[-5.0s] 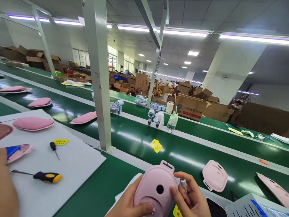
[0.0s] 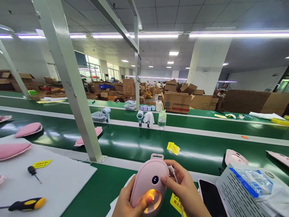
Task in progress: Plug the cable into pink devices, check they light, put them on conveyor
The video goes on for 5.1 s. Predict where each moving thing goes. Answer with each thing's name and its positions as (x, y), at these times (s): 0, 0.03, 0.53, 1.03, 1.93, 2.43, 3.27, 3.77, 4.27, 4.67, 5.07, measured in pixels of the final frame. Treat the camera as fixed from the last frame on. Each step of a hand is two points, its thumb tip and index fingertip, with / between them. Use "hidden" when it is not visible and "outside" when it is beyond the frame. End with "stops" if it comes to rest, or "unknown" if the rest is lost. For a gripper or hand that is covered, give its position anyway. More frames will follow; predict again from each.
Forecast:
pink oval device: (149, 186) (149, 186) (166, 156) (157, 143) (158, 146) (167, 149) stops
pink oval device: (86, 137) (86, 137) (86, 137) (86, 137) (86, 137) (86, 137) (98, 134) (108, 148) (135, 187) (138, 176) (136, 179)
white charging cable: (172, 170) (172, 170) (186, 153) (168, 134) (167, 140) (137, 166) (155, 151) (157, 160) (146, 167) (153, 161) (155, 160)
left hand: (149, 190)/(146, 175) (149, 190)/(146, 175) (142, 177)/(137, 184) (141, 179)/(137, 182) (143, 180)/(141, 183) (78, 158)/(79, 160) (88, 136)/(85, 139) unknown
right hand: (160, 176)/(159, 167) (160, 175)/(159, 166) (174, 150)/(178, 144) (160, 134)/(161, 132) (164, 130)/(163, 133) (135, 165)/(132, 168) (155, 150)/(149, 154) (147, 157)/(140, 163) (135, 174)/(134, 167) (143, 162)/(148, 157) (145, 159)/(151, 157)

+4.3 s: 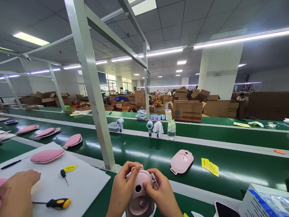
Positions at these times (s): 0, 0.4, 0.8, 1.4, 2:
pink oval device: (140, 194) (143, 184) (138, 186) (133, 190) (134, 190)
white charging cable: (154, 178) (161, 173) stops
left hand: (139, 165)/(138, 169) (148, 188)/(144, 175) (148, 185)/(145, 173) (146, 189)/(144, 174) (145, 189)/(143, 174)
right hand: (144, 183)/(142, 176) (151, 173)/(157, 168) (154, 169)/(160, 168) stops

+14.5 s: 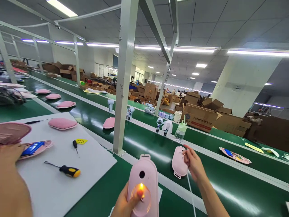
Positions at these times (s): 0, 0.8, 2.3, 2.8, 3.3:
pink oval device: (143, 188) (154, 195) (149, 189) (156, 201) (156, 201)
white charging cable: (185, 153) (169, 216) (186, 185) (179, 187) (178, 187)
left hand: (142, 181)/(142, 178) (155, 198)/(154, 179) (146, 179)/(144, 169) (158, 208)/(157, 184) (157, 207)/(157, 184)
right hand: (186, 149)/(184, 148) outside/(160, 187) (186, 186)/(180, 186) (168, 188)/(168, 187) (168, 187)/(168, 187)

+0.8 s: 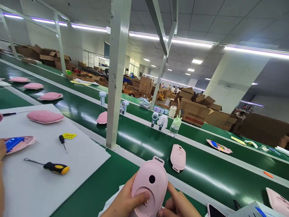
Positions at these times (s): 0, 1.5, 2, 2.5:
pink oval device: (149, 189) (144, 184) (151, 195) (151, 195)
white charging cable: (163, 208) (181, 178) (174, 181) (174, 180)
left hand: (150, 193)/(149, 173) (141, 175)/(139, 164) (154, 202)/(152, 178) (152, 201)/(152, 178)
right hand: (156, 214)/(155, 180) (182, 179)/(175, 180) (164, 182)/(163, 180) (164, 182)/(163, 180)

